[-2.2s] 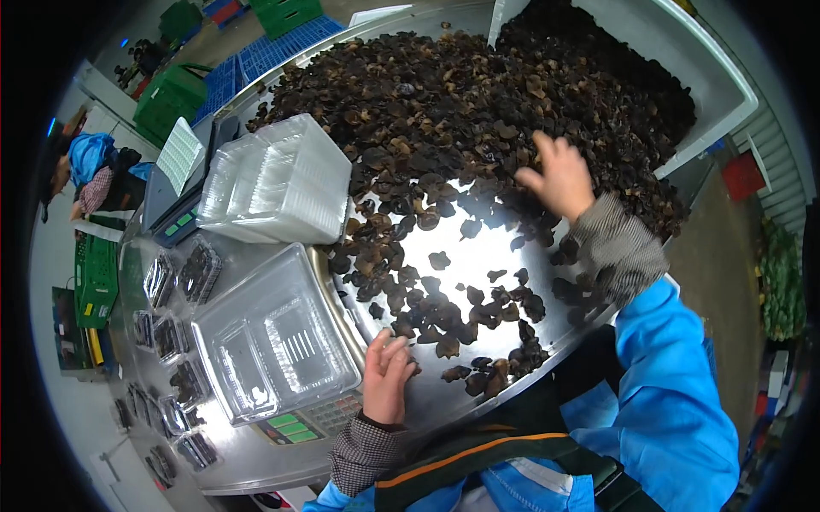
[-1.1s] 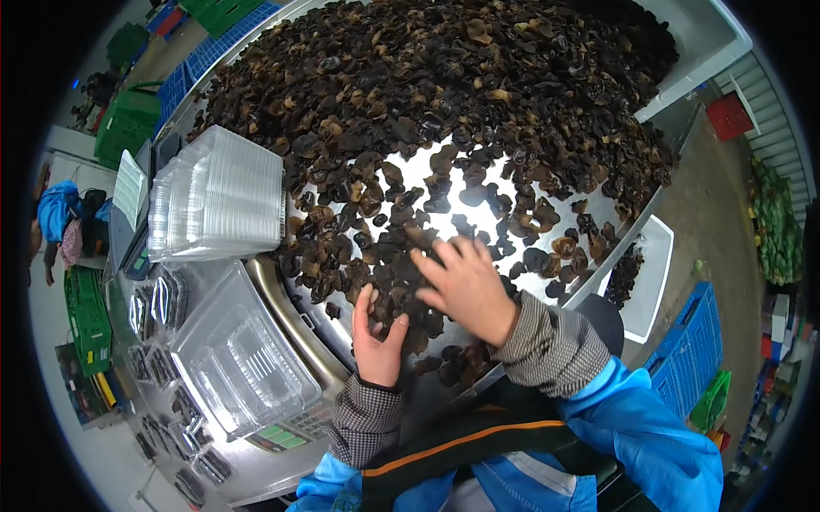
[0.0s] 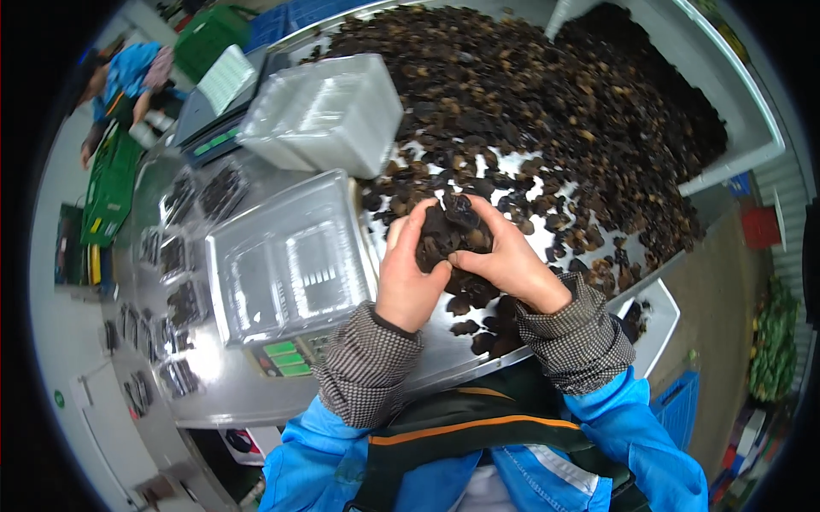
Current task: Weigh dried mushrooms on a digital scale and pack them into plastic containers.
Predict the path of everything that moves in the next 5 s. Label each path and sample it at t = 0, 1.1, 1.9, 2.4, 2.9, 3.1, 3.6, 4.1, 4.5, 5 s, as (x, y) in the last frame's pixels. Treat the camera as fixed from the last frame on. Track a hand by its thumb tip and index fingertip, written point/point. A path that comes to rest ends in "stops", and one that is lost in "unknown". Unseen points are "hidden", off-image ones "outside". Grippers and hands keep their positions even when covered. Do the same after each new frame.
clear plastic clamshell container: (287, 273) (287, 273) (278, 274) (264, 279) (271, 281) (273, 280) (273, 280) (286, 266) (314, 250) (307, 245)
handful of dried mushrooms: (451, 230) (284, 284) (284, 284) (284, 284) (284, 284) (284, 284) (284, 284) (284, 284) (301, 257) (297, 248)
left hand: (438, 262)/(431, 200) (237, 337)/(231, 325) (216, 333)/(223, 322) (202, 338)/(222, 309) (226, 336)/(240, 314) (246, 350)/(261, 338) (261, 354)/(270, 345) (216, 325)/(234, 322) (340, 310)/(321, 293) (303, 310)/(270, 295)
right hand: (454, 258)/(455, 202) (363, 229)/(361, 217) (315, 268)/(315, 258) (326, 236)/(331, 234) (315, 256)/(322, 255) (293, 276)/(306, 258) (631, 237)/(625, 229) (574, 227)/(569, 221) (336, 180)/(353, 176) (348, 212)/(348, 208)

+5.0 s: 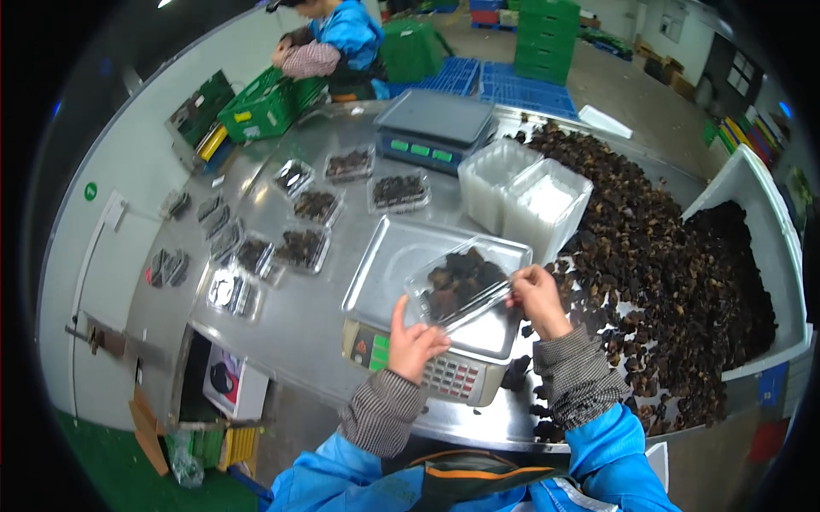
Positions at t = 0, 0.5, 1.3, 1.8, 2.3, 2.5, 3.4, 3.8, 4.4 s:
clear plastic clamshell container: (461, 284) (292, 197) (312, 177) stops
clear plastic clamshell container: hidden (526, 186) (441, 291) stops
handful of dried mushrooms: (461, 282) (291, 196) (312, 177) stops
handful of dried mushrooms: hidden hidden hidden hidden (569, 317) (578, 327) (471, 301) (479, 299) (479, 299)
left hand: (435, 330)/(404, 301) (315, 227)/(292, 232) (528, 400)/(555, 378) (546, 336)/(536, 285) (545, 340)/(555, 297) (557, 348)/(567, 310) (434, 316)/(449, 276) (373, 305)/(369, 286) (380, 316)/(377, 304)
right hand: (512, 281)/(514, 278) (531, 229)/(538, 220) (479, 346)/(481, 334) (635, 380)/(664, 350) (565, 340)/(572, 306) (576, 340)/(580, 311) (475, 319)/(476, 270) (538, 327)/(544, 308) (530, 339)/(540, 330)

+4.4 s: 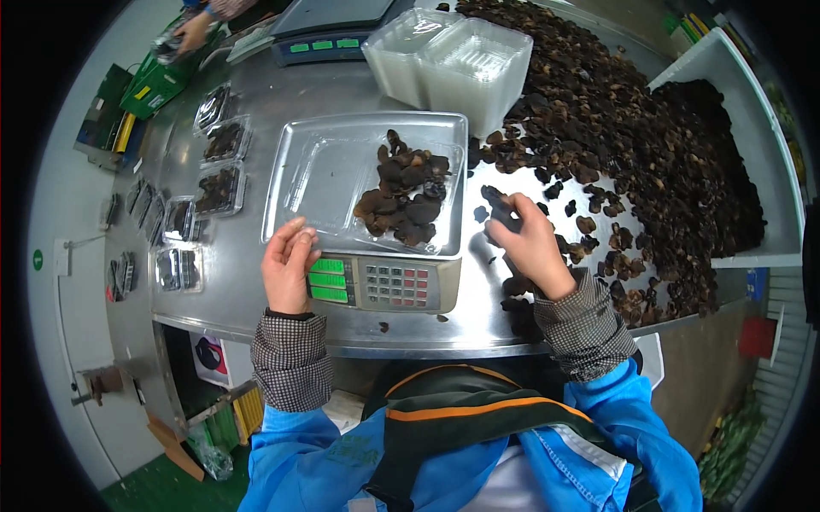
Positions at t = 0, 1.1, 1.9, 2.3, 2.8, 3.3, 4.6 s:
clear plastic clamshell container: (368, 188) (368, 188) (403, 187) (360, 175) stops
dried mushroom piece: hidden hidden hidden (442, 169) (448, 165) (413, 208) hidden
left hand: (305, 234)/(301, 220) (292, 234)/(283, 223) (308, 209)/(343, 197) (282, 209)/(293, 191) (304, 234)/(293, 213) (395, 204)/(401, 196) (263, 194)/(282, 191)
right hand: (488, 225)/(499, 211) (474, 166)/(482, 147) (483, 150)/(483, 151) (446, 177)/(453, 164) (445, 176)/(453, 163) (424, 220)/(424, 208) (507, 220)/(513, 222)

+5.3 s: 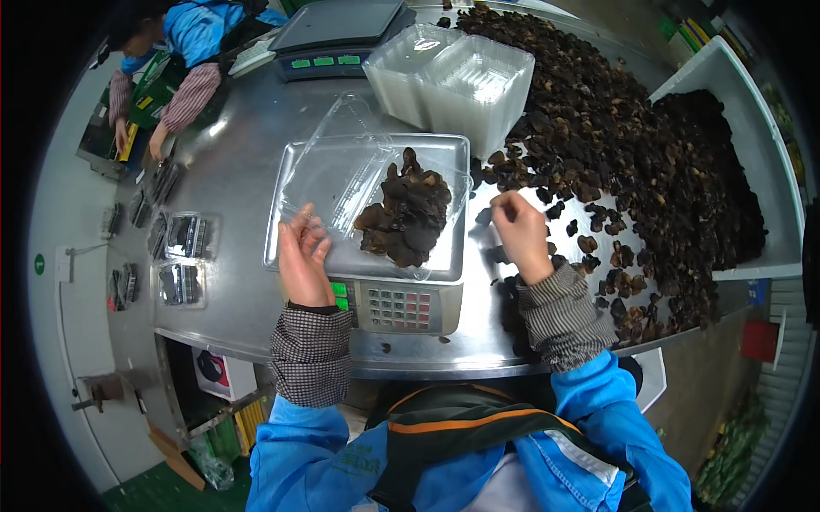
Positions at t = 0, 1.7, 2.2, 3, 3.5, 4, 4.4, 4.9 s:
clear plastic clamshell container: (372, 192) (238, 160) (218, 151) stops
clear plastic clamshell container: hidden (455, 66) (445, 66) (369, 212) stops
handful of dried mushrooms: (405, 211) (237, 161) (217, 151) stops
left hand: (278, 222)/(309, 207) (207, 189)/(231, 184) (262, 229)/(260, 220) (491, 303)/(486, 270) (504, 296)/(497, 267) (503, 290)/(500, 265) (503, 278)/(500, 254) (527, 296)/(539, 277)
right hand: (496, 209)/(495, 205) (443, 102)/(453, 96) (463, 101)/(468, 97) (639, 197)/(665, 180) (578, 222)/(592, 193) (587, 218)/(608, 193) (558, 295)/(563, 267) (598, 263)/(608, 246)

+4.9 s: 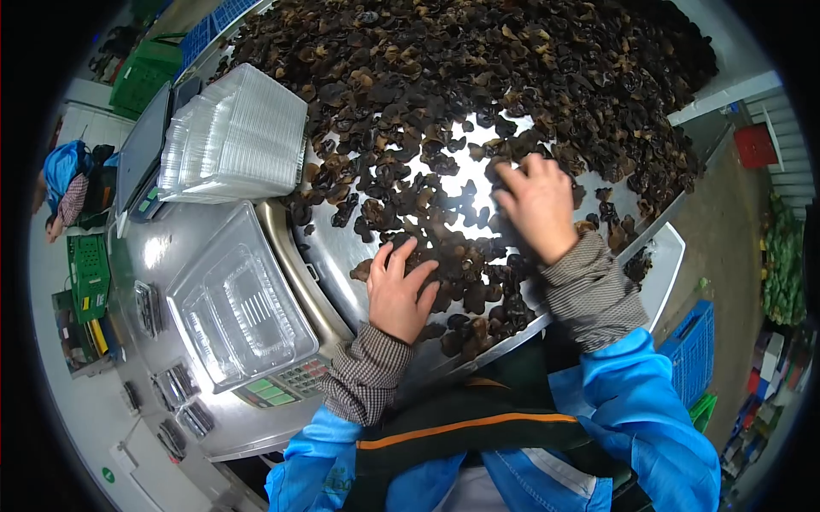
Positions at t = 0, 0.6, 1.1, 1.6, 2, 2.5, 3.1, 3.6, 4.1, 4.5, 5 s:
handful of dried mushrooms: hidden hidden (437, 234) (435, 264) (441, 250) (271, 304) (247, 295) (251, 305) stops
small clump of dried mushrooms: hidden hidden hidden hidden hidden hidden (407, 199) (369, 220) (228, 317) hidden hidden
left hand: (430, 285)/(431, 258) (383, 278)/(360, 248) (406, 231)/(401, 202) (418, 320)/(390, 255) (449, 272)/(424, 227) (301, 323)/(244, 271) (273, 323)/(241, 292) (244, 348)/(209, 328) (242, 373)/(215, 360) (222, 384)/(213, 370) (202, 375)/(218, 360)
right hand: (499, 196)/(500, 168) (448, 279)/(438, 244) (469, 233)/(467, 209) (477, 273)/(461, 209) (442, 261)/(434, 228) (276, 318)/(249, 266) (400, 232)/(407, 159) (379, 235)/(366, 206) (245, 341)/(215, 300) (317, 212)/(327, 209) (286, 308)/(276, 276)

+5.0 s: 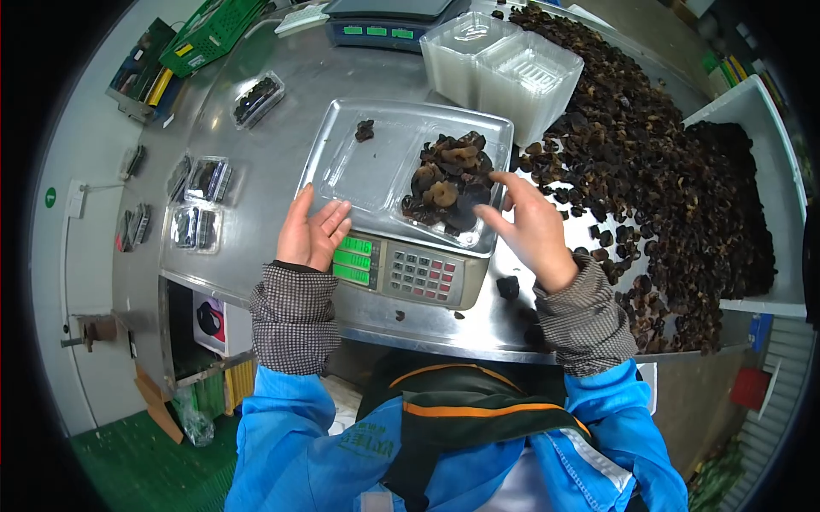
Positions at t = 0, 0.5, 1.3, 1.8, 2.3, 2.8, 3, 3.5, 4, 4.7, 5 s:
clear plastic clamshell container: (407, 177) (402, 169) (408, 174) (408, 174) (408, 174) (408, 174) (408, 174) (416, 173) (433, 172) (409, 151) (409, 151)
handful of dried mushrooms: (450, 182) (450, 182) (450, 182) (450, 182) (450, 182) (450, 182) (450, 182) (450, 182) (439, 171) stops
left hand: (307, 188)/(318, 194) (297, 171)/(329, 169) (309, 189)/(295, 179) (329, 194)/(304, 174) (318, 197)/(298, 180) (329, 209)/(314, 191) (322, 197)/(314, 193) (333, 171)/(361, 158) (390, 209)/(372, 173) (328, 177)/(322, 166) (345, 179)/(343, 166)
right hand: (486, 211)/(497, 185) (477, 179)/(475, 165) (451, 177)/(454, 171) (689, 330)/(685, 326) (545, 301)/(554, 283) (514, 275)/(522, 270) (520, 235)/(526, 234) (531, 165)/(529, 167) (510, 157)/(508, 158) (479, 163)/(489, 162) (472, 172)/(480, 169)

